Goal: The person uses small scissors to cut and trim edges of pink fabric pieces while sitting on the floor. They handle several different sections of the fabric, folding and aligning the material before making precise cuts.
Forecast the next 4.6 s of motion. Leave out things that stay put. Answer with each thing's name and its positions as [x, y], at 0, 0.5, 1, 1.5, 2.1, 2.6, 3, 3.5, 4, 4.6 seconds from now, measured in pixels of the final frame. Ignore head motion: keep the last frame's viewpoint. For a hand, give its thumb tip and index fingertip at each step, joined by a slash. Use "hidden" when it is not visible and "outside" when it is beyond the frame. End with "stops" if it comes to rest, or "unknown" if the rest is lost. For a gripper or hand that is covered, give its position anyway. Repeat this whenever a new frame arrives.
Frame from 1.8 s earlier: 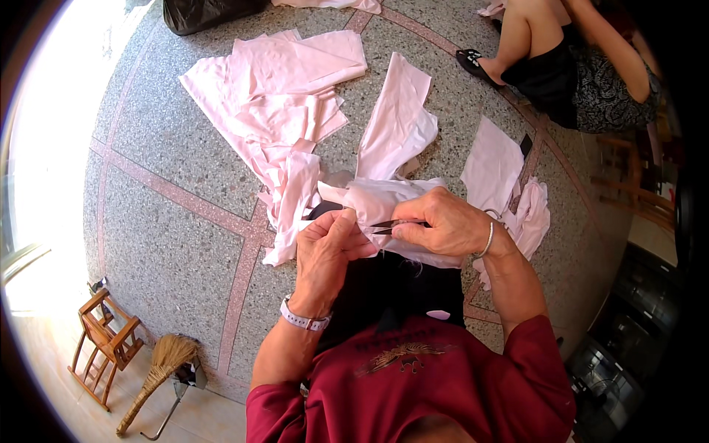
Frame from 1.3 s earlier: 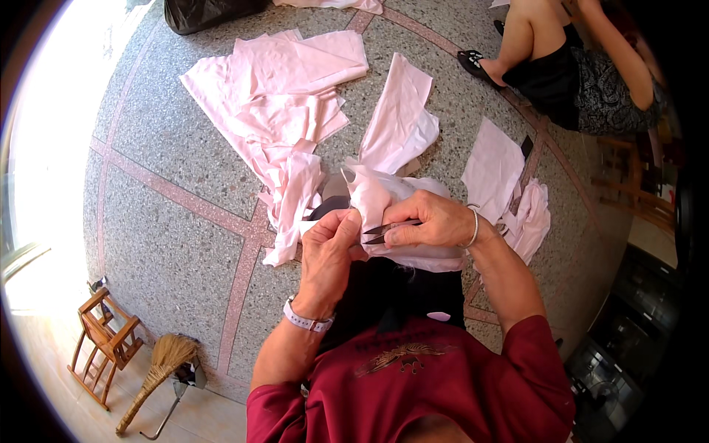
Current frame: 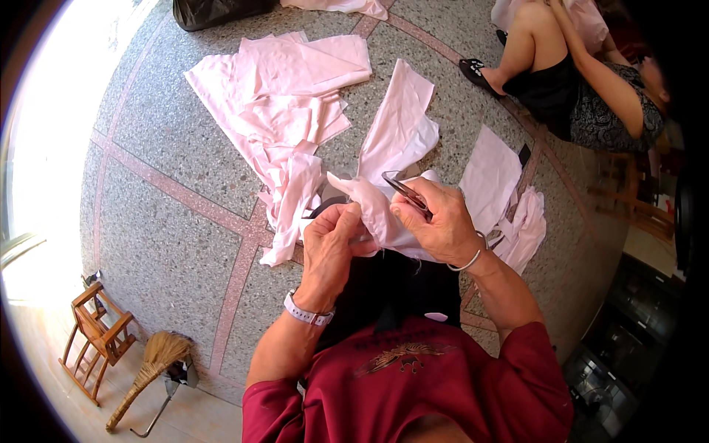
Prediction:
small thread snip scissors: [409, 195] [386, 191] [400, 196] [465, 173] [475, 211] [478, 233] [480, 232] [451, 267] stops
pink fabric piece with seam: [379, 215] [383, 220] [386, 221] [418, 180] [423, 199] [439, 239] [438, 246] [432, 240] stops
left hand: [352, 205]/[366, 213] [365, 209]/[374, 217] [374, 215]/[378, 221] [398, 202]/[400, 194] [423, 241]/[423, 237] [430, 255]/[432, 254] [421, 250]/[427, 253] [419, 248]/[429, 259] stops
right hand: [395, 211]/[399, 198] [379, 199]/[382, 187] [389, 207]/[391, 205] [444, 188]/[447, 155] [455, 222]/[461, 222] [464, 247]/[461, 230] [480, 258]/[474, 239] [458, 278]/[443, 273] unknown

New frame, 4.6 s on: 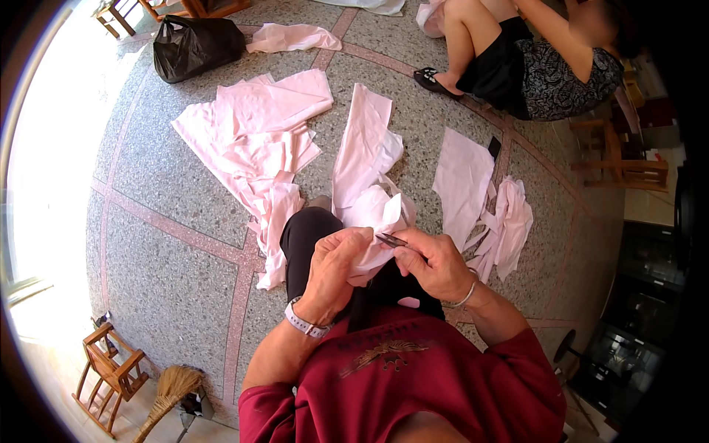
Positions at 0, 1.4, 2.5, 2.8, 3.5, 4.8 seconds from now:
right hand: [399, 250]/[390, 244] [394, 247]/[387, 254] [393, 248]/[394, 256] [387, 246]/[385, 259] [385, 248]/[379, 249] [394, 242]/[400, 255]

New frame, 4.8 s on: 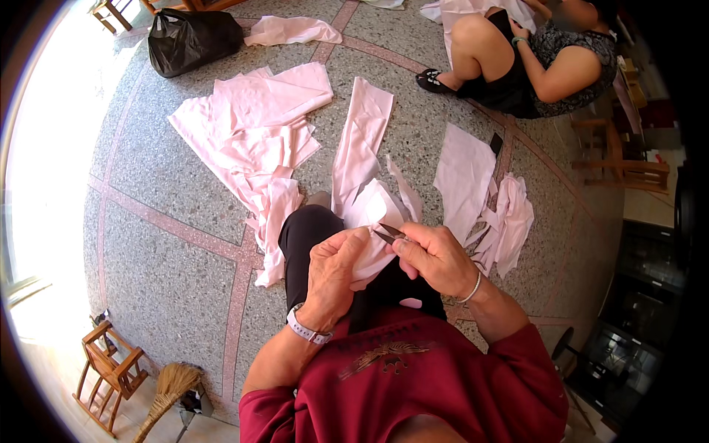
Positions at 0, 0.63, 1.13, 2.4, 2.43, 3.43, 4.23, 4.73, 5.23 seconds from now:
small thread snip scissors: [397, 236] [394, 240] [383, 235] [401, 221] [403, 218] [389, 212] [397, 208] [406, 198] [439, 186]
pink fabric piece with seam: [373, 217] [374, 217] [372, 212] [370, 226] [370, 226] [367, 232] [370, 220] [377, 216] [387, 205]
left hand: [360, 230]/[376, 238] [359, 232]/[377, 241] [360, 227]/[375, 236] [356, 227]/[372, 240] [359, 229]/[372, 241] [371, 245]/[371, 245] [364, 238]/[366, 240] [363, 242]/[365, 231] [360, 233]/[370, 235]
right hand: [398, 243]/[404, 256] [394, 245]/[398, 260] [382, 241]/[387, 243] [384, 231]/[391, 230] [385, 230]/[392, 232] [381, 224]/[368, 210] [385, 224]/[391, 222] [393, 205]/[396, 204] [426, 199]/[427, 194]

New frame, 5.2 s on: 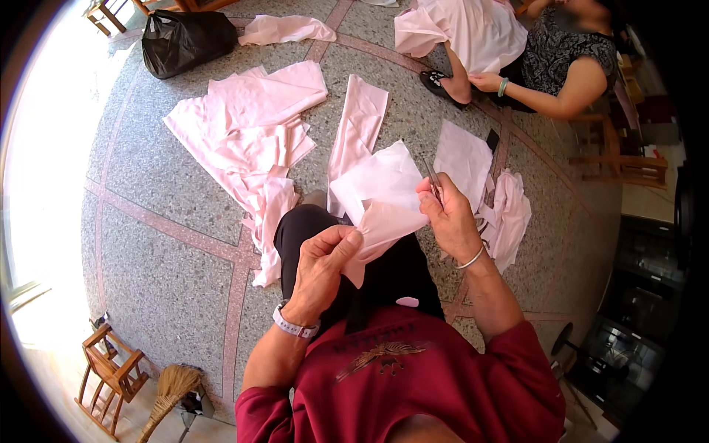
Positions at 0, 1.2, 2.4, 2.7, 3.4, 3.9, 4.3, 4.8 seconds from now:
small thread snip scissors: [434, 184] [385, 239] [386, 231] [386, 226] [396, 218] [382, 244] [382, 243] [377, 241]
pink fabric piece with seam: [381, 204] [369, 216] [369, 212] [363, 216] [357, 215] stops
right hand: [421, 196]/[422, 192] [390, 244]/[392, 250] [387, 236]/[389, 248] [374, 250]/[378, 228] [384, 228]/[388, 222] [382, 252]/[388, 251] [381, 250]/[389, 250] [377, 252]/[381, 255]

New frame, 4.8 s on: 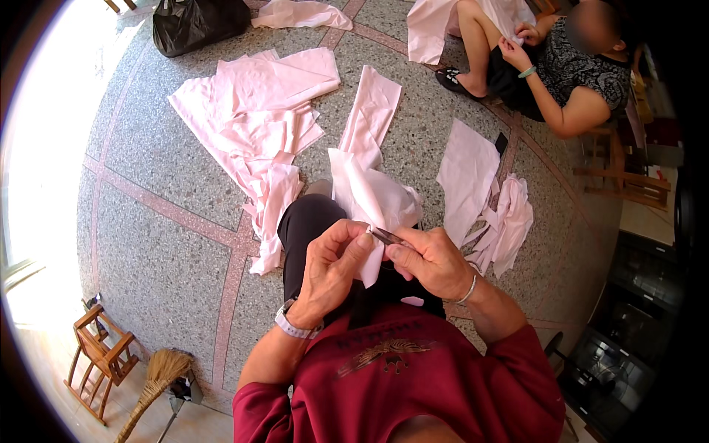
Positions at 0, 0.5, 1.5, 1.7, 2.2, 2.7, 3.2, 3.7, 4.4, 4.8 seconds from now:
small thread snip scissors: [390, 238] [391, 226] [417, 192] [390, 228] [384, 233] [383, 234] [381, 232] [389, 217] [447, 168] [463, 171]
pink fabric piece with seam: [372, 208] [367, 207] [374, 214] [368, 209] [365, 208] [364, 209] [363, 209] [356, 212] [384, 195] [391, 197]
left hand: [368, 236]/[372, 238] [367, 243]/[364, 242] [364, 232]/[368, 228] [360, 230]/[364, 226] [358, 233]/[361, 229] unknown
right hand: [390, 250]/[392, 253] [381, 238]/[384, 222] [407, 205]/[407, 192] [396, 238]/[396, 231] [391, 241]/[388, 232] [391, 243]/[385, 232] [386, 242]/[384, 235] [377, 231]/[379, 220] [427, 179]/[432, 178] [446, 176]/[449, 176]

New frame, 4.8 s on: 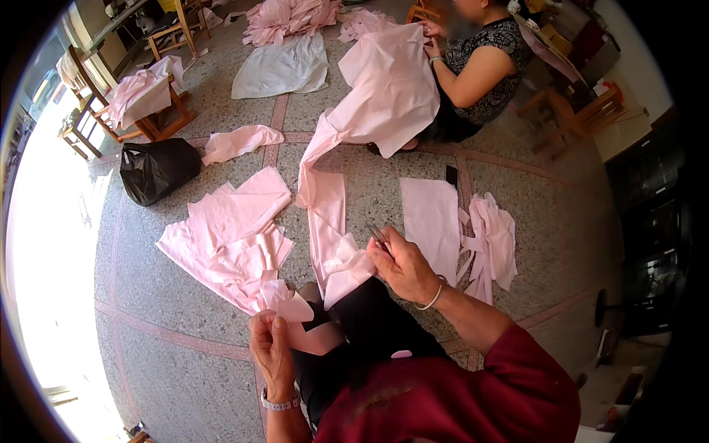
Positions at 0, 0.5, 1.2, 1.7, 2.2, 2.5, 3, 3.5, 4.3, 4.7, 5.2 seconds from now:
small thread snip scissors: [381, 241] [386, 211] [393, 169] [267, 206] [329, 293] [344, 284] [348, 315] [300, 248] [327, 244] [304, 265] [310, 254]
pink fabric piece with seam: [336, 286] [344, 283] [326, 285] [308, 300] [309, 304] [316, 309] [290, 313] [307, 316] [289, 279] [302, 276] [307, 286]
left hand: [277, 318]/[281, 321] [332, 324]/[330, 315] [304, 316]/[303, 316] [299, 325]/[298, 320] [295, 319]/[295, 316] [279, 320]/[277, 314] [271, 294]/[262, 288] [279, 296]/[269, 279] [273, 284]/[276, 279] [298, 289]/[301, 284] [294, 277]/[294, 268]
right hand: [368, 253]/[373, 250] [336, 324]/[334, 313] [387, 180]/[387, 153] [273, 221]/[267, 204] [332, 316]/[323, 304] [343, 304]/[342, 290] [336, 331]/[327, 318] [303, 286]/[299, 269] [308, 266]/[323, 258] [306, 298]/[290, 257] [301, 278]/[297, 256]

